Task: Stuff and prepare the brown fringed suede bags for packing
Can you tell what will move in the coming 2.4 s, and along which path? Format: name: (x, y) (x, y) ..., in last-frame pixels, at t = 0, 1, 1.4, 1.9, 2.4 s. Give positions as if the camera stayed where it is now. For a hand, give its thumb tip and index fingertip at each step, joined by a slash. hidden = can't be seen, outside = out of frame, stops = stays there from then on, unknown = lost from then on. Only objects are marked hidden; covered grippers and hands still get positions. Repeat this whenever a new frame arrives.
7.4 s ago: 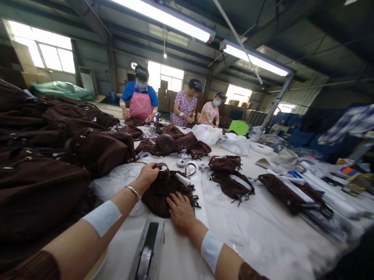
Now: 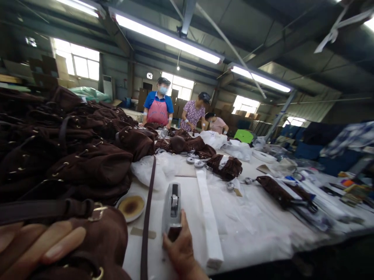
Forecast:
grey tape dispenser: (173, 210) (187, 187) stops
brown fringed suede bag: hidden outside outside outside (156, 270)
right hand: (168, 233)/(182, 210) outside/(170, 278) (185, 271)/(185, 251) (194, 238)/(191, 228) (160, 212)/(153, 205)

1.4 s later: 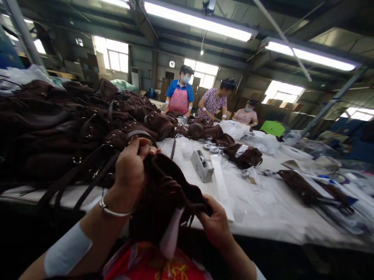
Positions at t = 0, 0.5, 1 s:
brown fringed suede bag: (164, 201) (176, 214) (174, 203)
left hand: (142, 136)/(146, 144) (156, 157)/(155, 160) (164, 169)/(166, 177)
right hand: (194, 209)/(195, 200) (203, 197)/(201, 192) (178, 173)/(173, 168)

